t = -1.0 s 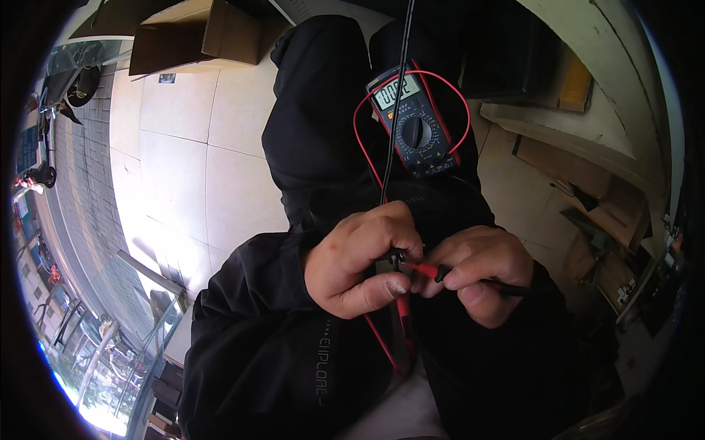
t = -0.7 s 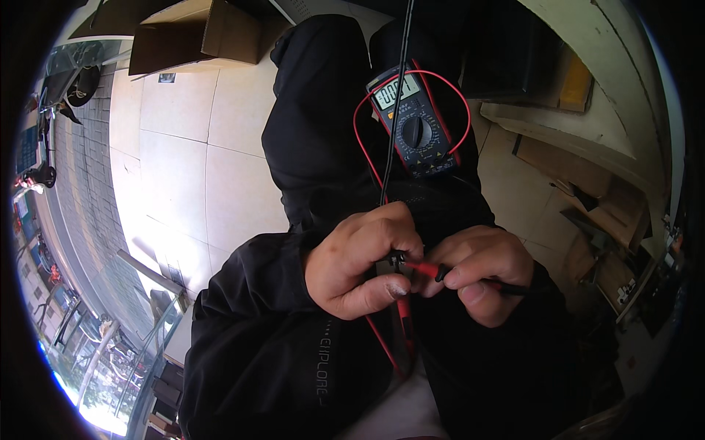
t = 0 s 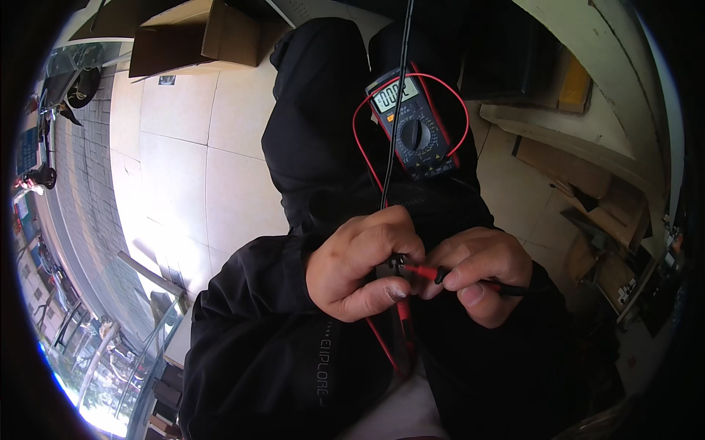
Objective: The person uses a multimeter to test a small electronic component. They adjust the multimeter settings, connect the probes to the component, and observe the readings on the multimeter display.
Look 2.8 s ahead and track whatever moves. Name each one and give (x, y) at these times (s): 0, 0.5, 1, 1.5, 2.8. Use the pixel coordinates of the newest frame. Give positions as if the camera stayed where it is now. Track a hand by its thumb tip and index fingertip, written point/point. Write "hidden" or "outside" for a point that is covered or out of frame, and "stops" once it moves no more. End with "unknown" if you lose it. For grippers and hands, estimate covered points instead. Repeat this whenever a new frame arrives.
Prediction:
small connector on black cable: (397, 262) (396, 263) (396, 259) (399, 257) (401, 242)
black test probe with red tip: (442, 275) (441, 276) (452, 273) (408, 320) (410, 318)
red test probe with black tip: (403, 310) (403, 310) (402, 308) (400, 300) (402, 292)
left hand: (405, 300)/(419, 258) (406, 299)/(418, 260) (407, 296)/(419, 256) (406, 287)/(422, 253) (380, 242)/(414, 245)
right hand: (455, 289)/(448, 282) (455, 289)/(448, 282) (455, 302)/(448, 296) (424, 345)/(412, 335) (423, 341)/(412, 332)

